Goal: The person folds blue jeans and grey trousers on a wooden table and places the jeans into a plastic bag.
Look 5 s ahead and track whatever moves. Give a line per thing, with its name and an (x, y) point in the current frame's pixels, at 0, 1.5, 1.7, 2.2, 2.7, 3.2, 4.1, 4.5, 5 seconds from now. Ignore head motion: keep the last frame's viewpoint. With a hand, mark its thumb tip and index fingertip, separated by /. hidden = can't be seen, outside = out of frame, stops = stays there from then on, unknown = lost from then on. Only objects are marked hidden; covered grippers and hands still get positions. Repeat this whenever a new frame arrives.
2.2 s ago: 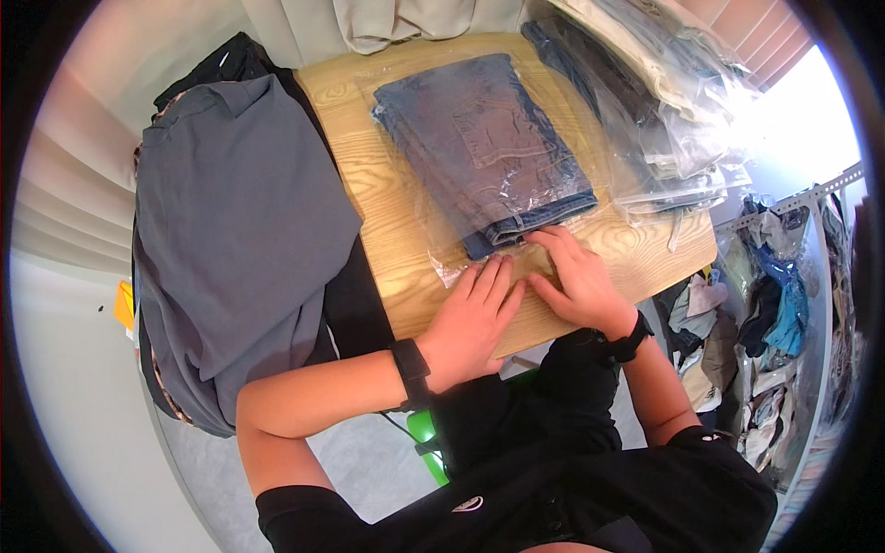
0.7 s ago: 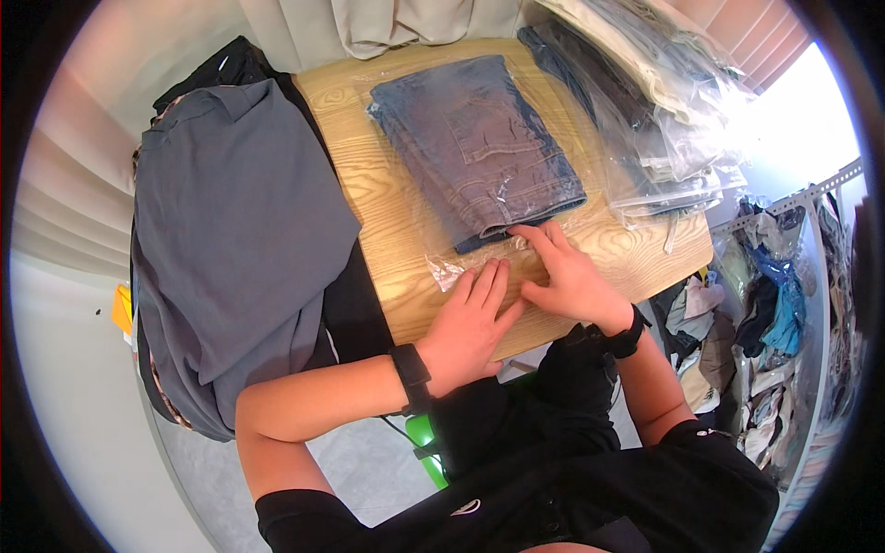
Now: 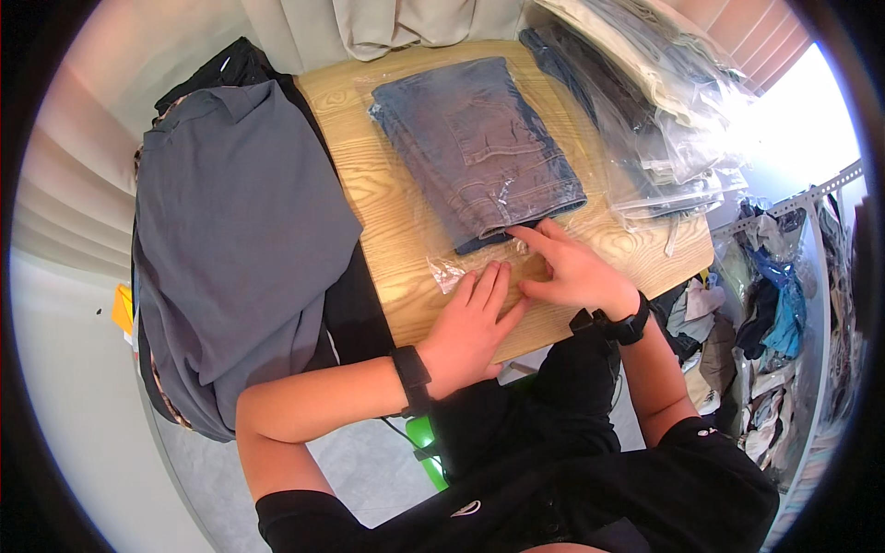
folded blue jeans in clear plastic bag: (476, 152) (471, 144) (469, 138) (471, 135) (471, 129) (480, 187) (670, 24) (653, 16) (661, 15)
left hand: (500, 363)/(528, 296) (500, 363)/(528, 296) (500, 361)/(529, 295) (480, 248)/(495, 211) (467, 238)/(486, 213) (516, 329)/(528, 317) (518, 361)/(511, 350) (524, 353)/(518, 344) (511, 339)/(503, 329)
right hand: (534, 283)/(519, 229) (527, 271)/(511, 223) (526, 265)/(510, 216) (544, 278)/(544, 234) (571, 238)/(559, 235) (551, 235)/(534, 234) (707, 35)/(698, 38) (737, 52)/(717, 55) (634, 271)/(639, 261)

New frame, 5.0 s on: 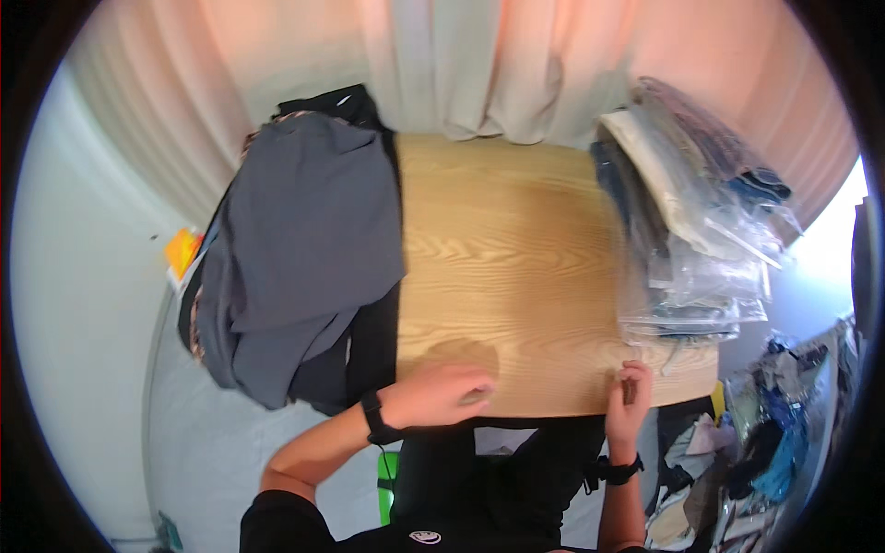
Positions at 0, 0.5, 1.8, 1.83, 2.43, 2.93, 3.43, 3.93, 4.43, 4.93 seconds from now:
grey trousers: (307, 242) (307, 242) (263, 275) (264, 275) (273, 294) (341, 317) (386, 353) (388, 349) (374, 351) (386, 333)
left hand: (486, 403)/(483, 394) (300, 362)/(293, 345) (275, 340)/(256, 317) (291, 339)/(270, 313) (319, 375)/(325, 363) (221, 348)/(206, 334) (238, 334)/(235, 325) (242, 376)/(233, 368) (188, 371)/(181, 372) (219, 289)/(212, 276)
right hand: (623, 381)/(628, 372) (535, 370)/(539, 348) (499, 374)/(500, 338) (486, 374)/(485, 336) (347, 220)/(365, 188) (538, 207)/(526, 209) (571, 317)/(598, 277) (486, 241)/(510, 218) (552, 209)/(557, 206) (585, 191)/(597, 181)

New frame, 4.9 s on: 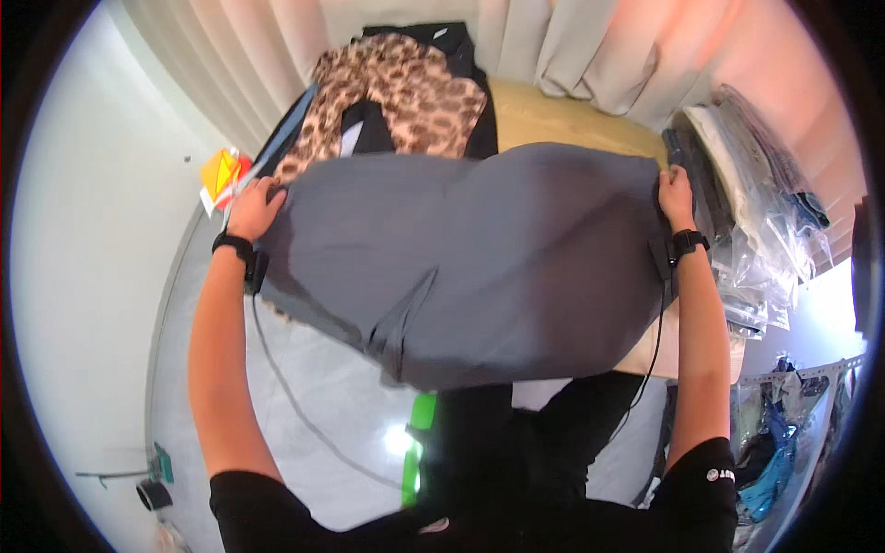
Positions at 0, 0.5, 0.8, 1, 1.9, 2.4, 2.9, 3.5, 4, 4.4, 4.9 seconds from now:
grey trousers: (463, 263) (462, 265) (467, 260) (464, 262) (457, 276) (467, 283) (453, 283) (451, 283) (455, 289) (444, 313) (453, 305)
left hand: (283, 195)/(277, 181) (244, 236)/(235, 235) (257, 196)/(252, 207) (251, 179)/(243, 184) (384, 376)/(356, 354) (377, 351)/(360, 324) (338, 372)/(339, 374) (361, 352)/(386, 350) (302, 378)/(305, 376) (226, 422)/(232, 418) (139, 363)/(130, 345)
right hand: (664, 171)/(675, 165) (642, 274)/(653, 243) (647, 285)/(658, 260) (649, 291)/(655, 269) (669, 347)/(664, 308) (669, 337)/(664, 304) (671, 339)/(665, 302) (685, 336)/(673, 309) (689, 325)/(682, 303) (709, 296)/(703, 283) (724, 251)/(718, 237)

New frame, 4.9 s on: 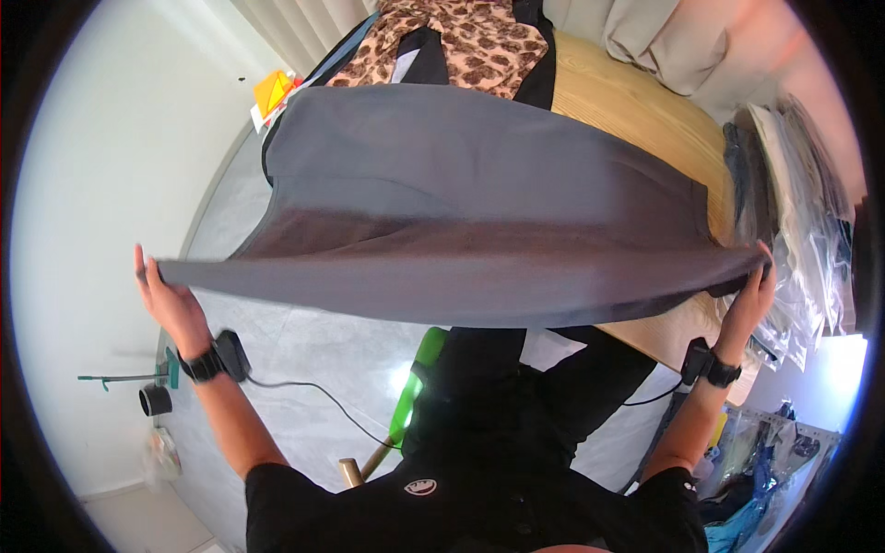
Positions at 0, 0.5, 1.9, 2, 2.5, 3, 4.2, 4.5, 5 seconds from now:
grey trousers: (470, 221) (478, 169) (501, 186) (496, 185) (511, 183) (491, 177) (566, 215) (504, 196) (489, 198)
left hand: (154, 256)/(149, 240) (297, 98)/(288, 108) (243, 188)/(261, 183) (241, 190)/(258, 186) (283, 203)/(310, 211) (284, 204)/(300, 199) (382, 244)/(373, 208) (363, 225)/(350, 199) (395, 183)/(385, 166)
right hand: (761, 257)/(757, 241) (699, 163)/(706, 166) (707, 222)/(712, 222) (699, 227)/(709, 224) (690, 230)/(698, 228) (756, 207)/(751, 201) (830, 134)/(827, 135) (575, 31)/(581, 27) (558, 274)/(567, 226)

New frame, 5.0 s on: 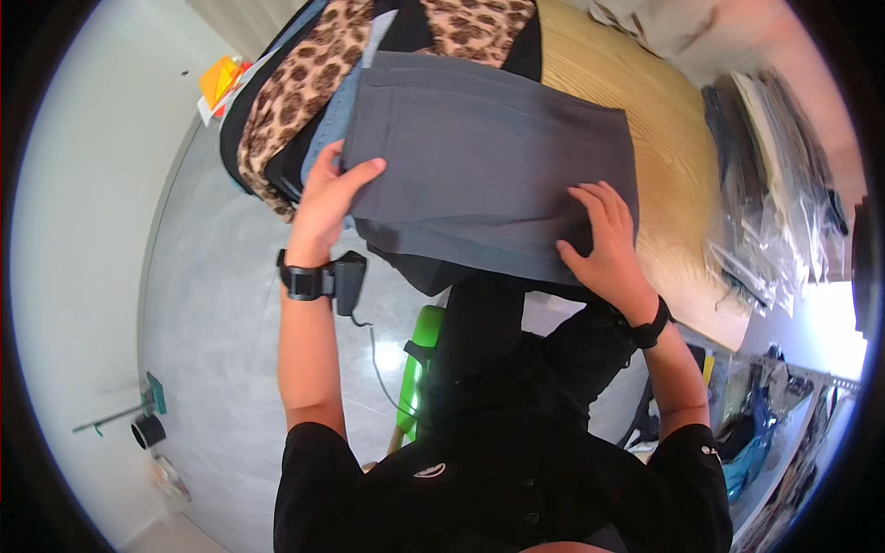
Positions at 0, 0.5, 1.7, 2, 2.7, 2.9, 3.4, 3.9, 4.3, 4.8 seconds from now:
grey trousers: (491, 166) (514, 170) (487, 167) (488, 169) (547, 175) (541, 175) (530, 171) (547, 173) (564, 172) (557, 167)
left hand: (384, 158)/(367, 140) (390, 118)/(367, 75) (374, 90)/(369, 79) (375, 92)/(369, 85) (381, 152)/(381, 113) (404, 182)/(387, 132) (378, 144)/(348, 108) (440, 197)/(405, 172) (420, 184)/(399, 182) (417, 129)/(381, 91)
right hand: (568, 239)/(575, 190) (606, 261)/(626, 232) (583, 121)/(583, 107) (590, 112)/(590, 109) (620, 271)/(637, 258) (603, 279)/(621, 267) (631, 258)/(636, 249) (630, 274)/(643, 252) (592, 278)/(588, 241) (573, 269)/(562, 231)

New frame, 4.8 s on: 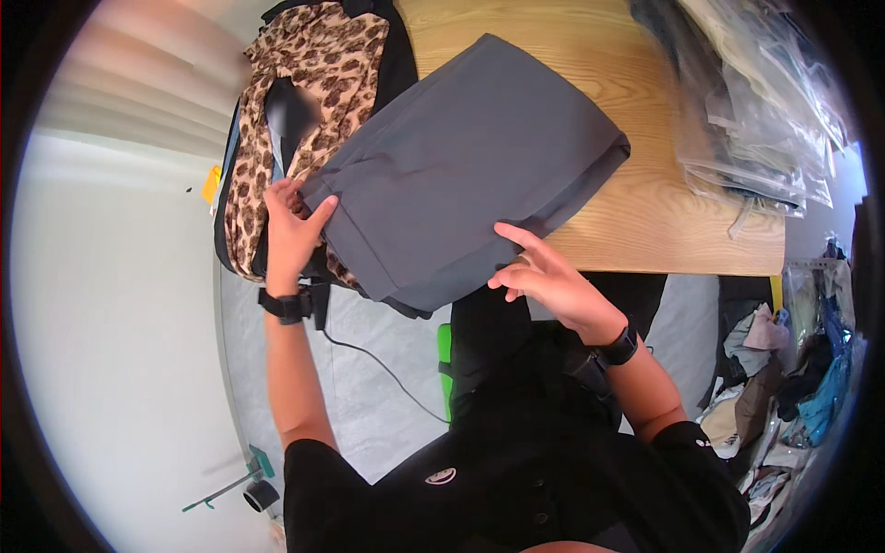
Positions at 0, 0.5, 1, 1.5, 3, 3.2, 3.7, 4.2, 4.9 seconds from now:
grey trousers: (463, 173) (480, 157) (531, 132) (536, 150) stops
left hand: (336, 199)/(301, 180) (359, 189)/(344, 177) (451, 210)/(435, 194) (446, 256)/(434, 208) (445, 231)/(437, 213) (452, 224)/(447, 211) (452, 249)/(473, 211) (435, 201)/(451, 174) (467, 228)/(459, 203)
right hand: (508, 271)/(500, 231) (555, 214)/(536, 182) (609, 190)/(619, 139) (617, 261)/(627, 221) (581, 267)/(582, 237) (585, 263)/(586, 238) (588, 277)/(587, 263) (630, 79)/(619, 73) (629, 42)/(618, 39)

